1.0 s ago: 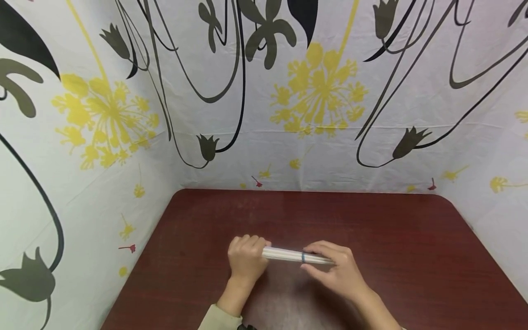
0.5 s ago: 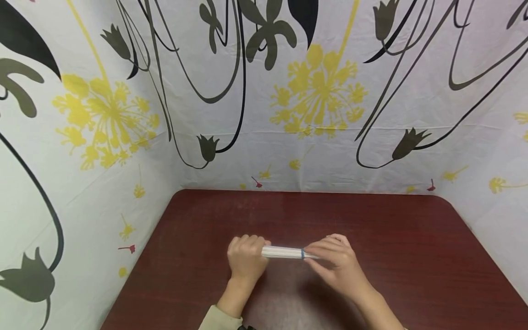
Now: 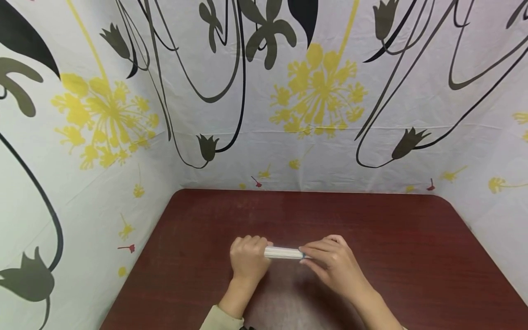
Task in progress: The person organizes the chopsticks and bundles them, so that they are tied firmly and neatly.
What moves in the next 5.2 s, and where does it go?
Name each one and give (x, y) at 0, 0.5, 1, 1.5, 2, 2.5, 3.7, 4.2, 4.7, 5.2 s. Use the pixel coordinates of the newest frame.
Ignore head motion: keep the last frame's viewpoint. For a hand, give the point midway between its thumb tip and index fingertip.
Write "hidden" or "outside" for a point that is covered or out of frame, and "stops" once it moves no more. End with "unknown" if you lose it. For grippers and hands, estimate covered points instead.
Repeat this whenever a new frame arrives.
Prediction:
right hand: (305, 256) (305, 257) (308, 257) (302, 256) (304, 257) (295, 260) (293, 257) (301, 254) (312, 251) (326, 244)

